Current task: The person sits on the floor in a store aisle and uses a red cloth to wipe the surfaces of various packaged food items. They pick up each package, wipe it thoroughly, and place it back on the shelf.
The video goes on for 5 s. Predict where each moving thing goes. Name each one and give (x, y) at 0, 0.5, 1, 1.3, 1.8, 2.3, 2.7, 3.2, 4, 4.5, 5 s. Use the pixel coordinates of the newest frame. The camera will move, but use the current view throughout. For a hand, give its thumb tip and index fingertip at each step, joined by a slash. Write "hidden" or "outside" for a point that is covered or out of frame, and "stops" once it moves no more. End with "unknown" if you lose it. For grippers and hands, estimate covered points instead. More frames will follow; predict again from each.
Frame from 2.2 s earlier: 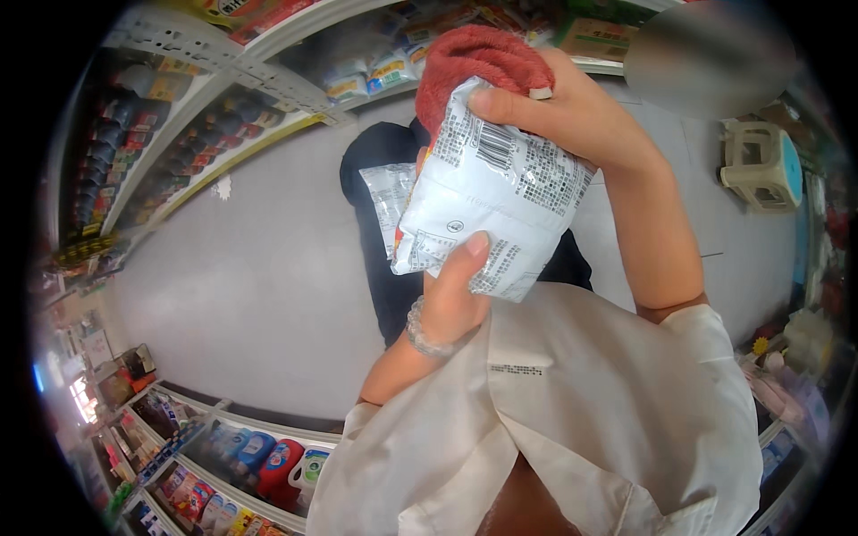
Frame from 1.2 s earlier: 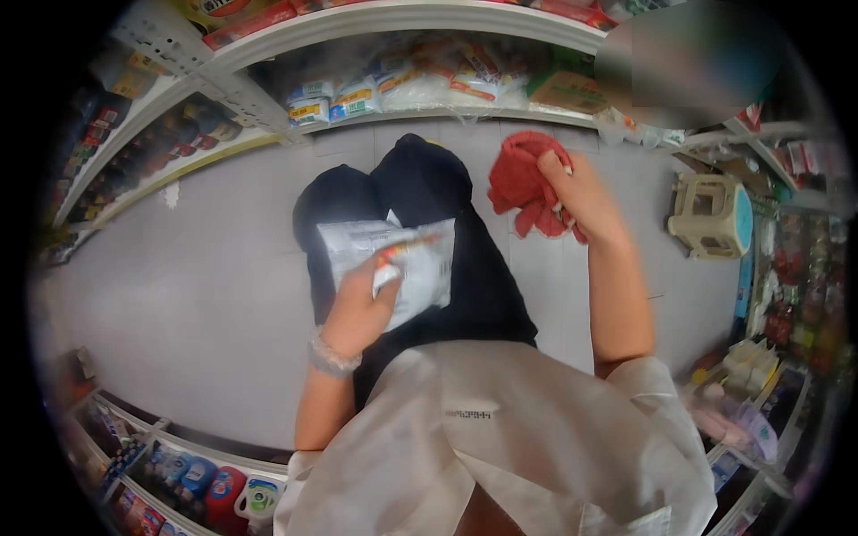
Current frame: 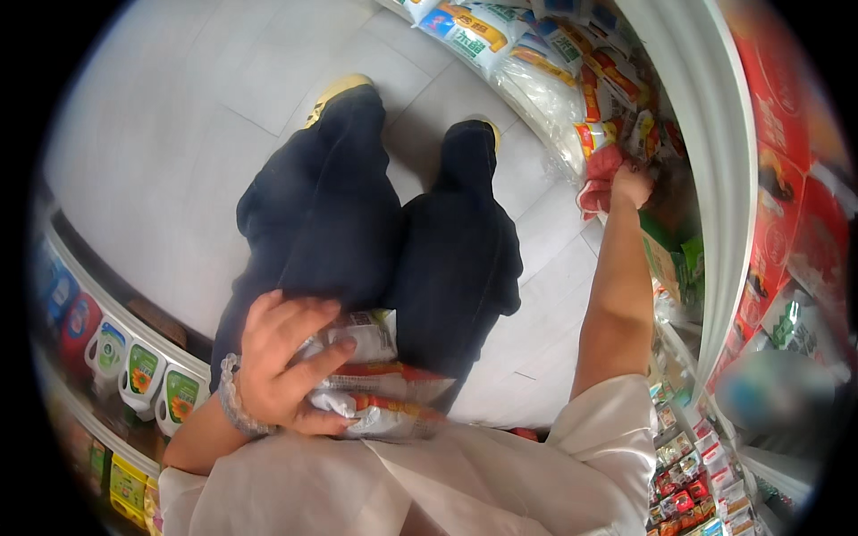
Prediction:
red cloth: (599, 181) (581, 368) outside (518, 507) outside outside outside (507, 523) (410, 527) outside (429, 510)
white soy sauce pouch: (375, 413) (371, 363) (387, 414) stops
white soy sauce pouch: (641, 141) (602, 320) outside (456, 505) (408, 525) (401, 513) (422, 510) (509, 499) (454, 514) (419, 520) (405, 510)
left hand: (350, 417)/(340, 344) (352, 436)/(331, 374) outside/(513, 516) (411, 511)/(475, 493) outside/(463, 523) (404, 526)/(453, 509) (385, 525)/(449, 510) outside/(408, 515) outside/(454, 525) outside/(454, 518) (326, 532)/(394, 527)
right hand: (627, 159)/(636, 166) (637, 363)/(633, 347) outside (572, 530)/(572, 496) outside outside outside (502, 522)/(549, 506) (374, 513)/outside outside/(506, 534) (431, 519)/(444, 494)

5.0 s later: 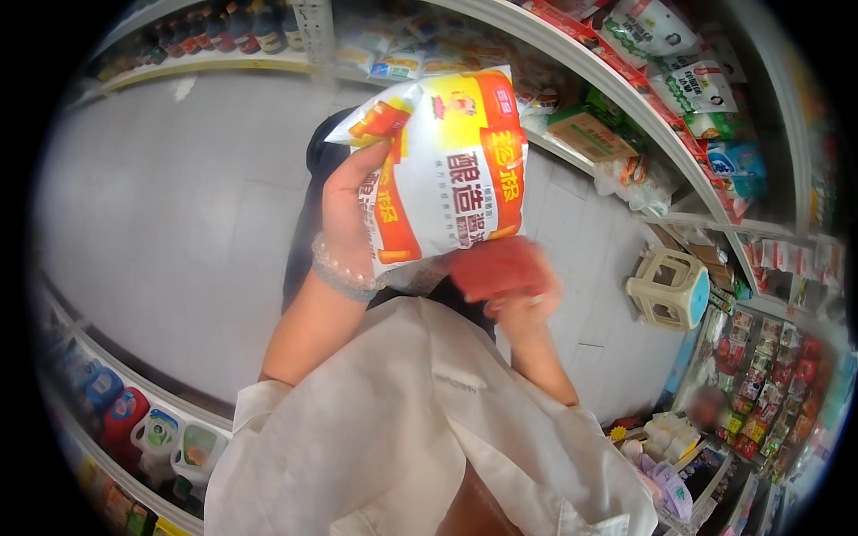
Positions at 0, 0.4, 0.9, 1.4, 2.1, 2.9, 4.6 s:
red cloth: (499, 271) (585, 221) (522, 168) (510, 139) (535, 161) (589, 283) (539, 178)
white soy sauce pouch: (442, 167) (409, 240) (394, 203) stops
white soy sauce pouch: hidden hidden hidden (529, 102) (530, 135) (526, 209) (491, 274)
left hand: (377, 144)/(424, 125) (400, 221)/(416, 203) (347, 157)/(354, 142) (315, 144)/(322, 144) (314, 136)/(321, 134) (486, 174)/(523, 182) (482, 259)/(519, 216)
right hand: (502, 269)/(501, 242) (616, 225)/(618, 205) (542, 143)/(532, 146) (519, 120)/(514, 122) (553, 141)/(553, 143) (642, 244)/(628, 230) (548, 201)/(548, 180)

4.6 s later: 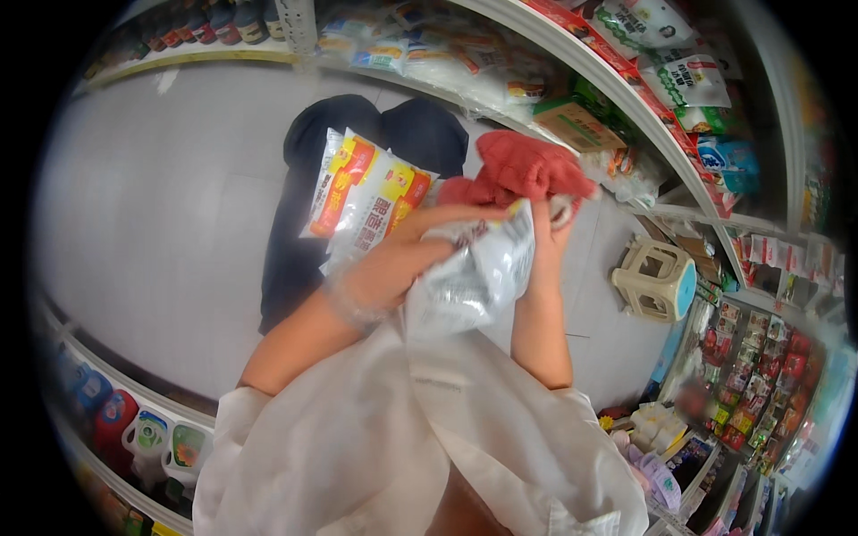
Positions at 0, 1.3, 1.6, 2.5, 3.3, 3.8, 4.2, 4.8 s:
red cloth: (523, 170) (506, 124) (511, 130) (512, 119) (544, 229) (554, 265) (556, 272) (559, 272)
white soy sauce pouch: (472, 271) (370, 123) (373, 117) (378, 116) (367, 164) (386, 147) (399, 135) (354, 256)
white soy sauce pouch: hidden (523, 89) (524, 89) (514, 97) (552, 186) (539, 198) (551, 210) (563, 205)
left hand: (461, 257)/(501, 211) (422, 194)/(418, 178) (427, 186)/(420, 169) (424, 185)/(426, 172) (324, 239)/(316, 233) (346, 176)/(353, 137) (377, 145)/(389, 124) (368, 315)/(388, 289)
right hand: (532, 195)/(532, 172) (501, 102)/(512, 99) (514, 106)/(519, 105) (529, 103)/(530, 106) (580, 207)/(578, 207) (576, 211)/(580, 214) (586, 219)/(586, 230) (594, 231)/(593, 219)

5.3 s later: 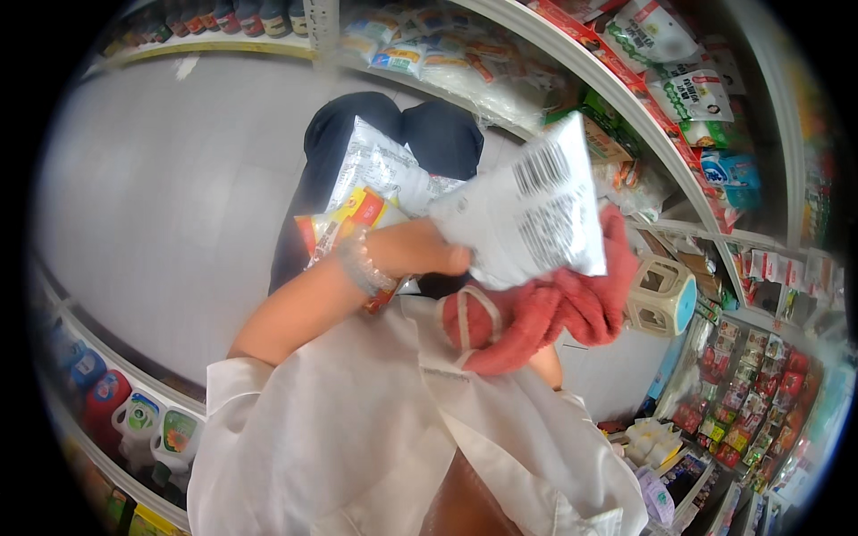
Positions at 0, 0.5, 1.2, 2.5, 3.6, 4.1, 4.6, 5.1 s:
red cloth: (550, 311) (562, 262) (521, 174) (557, 252) (577, 181) (545, 169) (517, 159) (483, 21)
white soy sauce pouch: (526, 212) (479, 173) (474, 226) (524, 185) (458, 205) (457, 185) (449, 155) (475, 56)
left hand: (474, 252)/(508, 216) (441, 149)/(490, 152) (471, 203)/(489, 200) (450, 140)/(488, 140) (412, 148)/(459, 153) (418, 150)/(457, 137) (394, 100)/(467, 97) (381, 20)/(440, 10)
right hand: (547, 246)/(554, 241) (574, 224)/(581, 219) (512, 164)/(511, 132) (567, 208)/(558, 201) (587, 171)/(603, 147) (526, 177)/(546, 119) (490, 161)/(533, 92) (490, 86)/(462, 80)

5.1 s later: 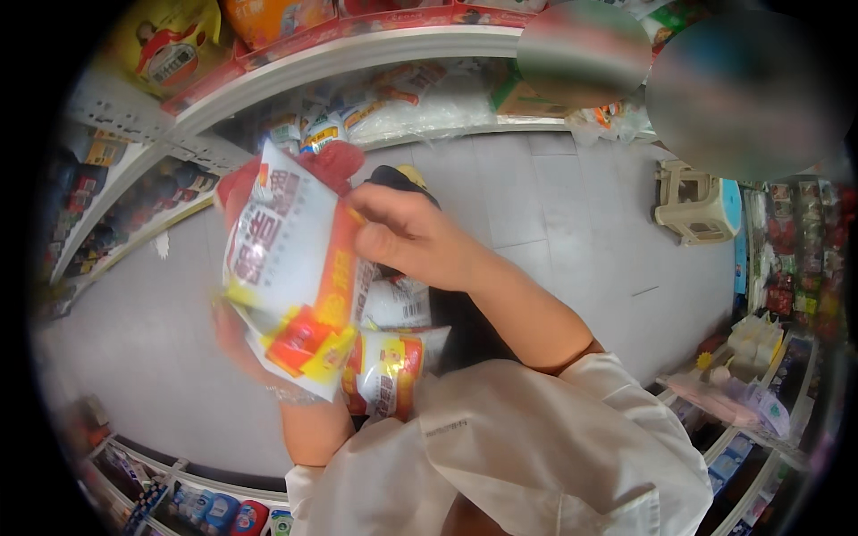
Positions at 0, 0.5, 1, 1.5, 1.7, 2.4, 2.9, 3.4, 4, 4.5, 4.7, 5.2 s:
red cloth: (288, 172) (302, 185) (289, 198) (290, 198) (287, 201) (286, 221) (285, 226) (284, 211) (288, 202) (287, 212) stops
white soy sauce pouch: hidden hidden hidden hidden hidden hidden hidden (359, 340) (359, 340) (359, 340) (359, 340) (378, 360)
white soy sauce pouch: (385, 373) (385, 373) (385, 373) (385, 373) (385, 373) (373, 352) (393, 341) (469, 128) (455, 109) (437, 110) stops
white soy sauce pouch: (295, 268) (428, 127) (470, 102) (465, 98) (463, 100) (463, 100) (463, 100) (463, 100) hidden hidden hidden hidden
left hand: (210, 302)/(244, 209) (269, 223)/(257, 203) (313, 227)/(269, 210) (311, 229)/(271, 213) (316, 229)/(279, 210) (330, 221)/(299, 201) (328, 228)/(293, 205) (322, 234)/(301, 205) (322, 237)/(306, 209) (326, 225)/(309, 203) (328, 224)/(310, 205) (335, 217)/(316, 199)
right hand: (349, 244)/(332, 229) (462, 117)/(453, 132) (486, 88)/(488, 93) (463, 123)/(468, 103) (464, 124)/(470, 108) (392, 337)/(384, 306) (423, 328)/(430, 321) (487, 114)/(482, 111) (474, 107)/(477, 99) (416, 122)/(411, 118) (395, 285)/(387, 272) (405, 341)/(423, 340)

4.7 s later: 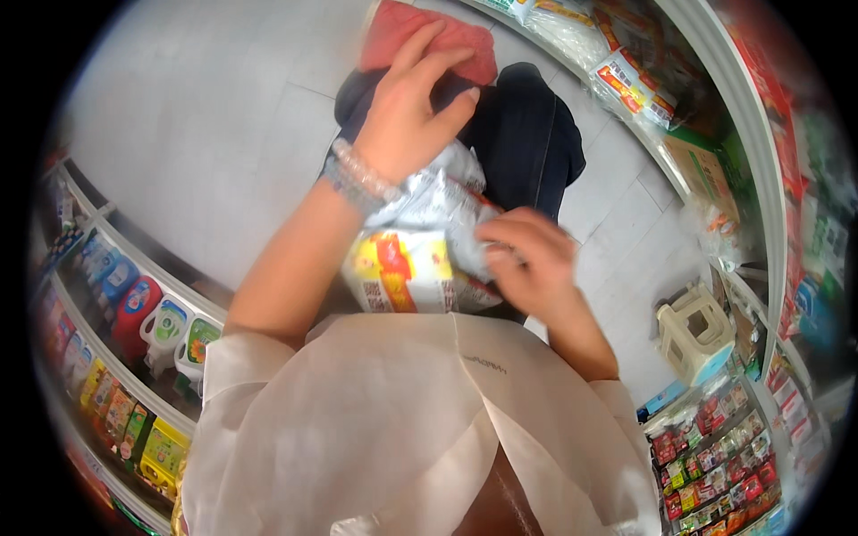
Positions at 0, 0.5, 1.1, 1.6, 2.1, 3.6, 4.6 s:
red cloth: (429, 43) (426, 43) (430, 47) (432, 35) (442, 31) (343, 360) hidden
white soy sauce pouch: (409, 272) (401, 287) (653, 167) (654, 109) (660, 95) (657, 105) (657, 105)
white soy sauce pouch: (456, 221) (456, 221) (456, 221) (456, 221) (456, 221) (373, 306) (480, 228)
left hand: (468, 95)/(467, 55) (479, 94)/(476, 54) (465, 102)/(468, 67) (450, 106)/(463, 68) (458, 99)/(467, 63) (245, 252)/(396, 258) (459, 166)/(498, 145)
right hand: (491, 240)/(496, 221) (441, 290)/(457, 300) (682, 186)/(680, 179) (674, 98)/(674, 94) (647, 88)/(660, 82) (412, 346)/(386, 354) (549, 210)/(555, 125)

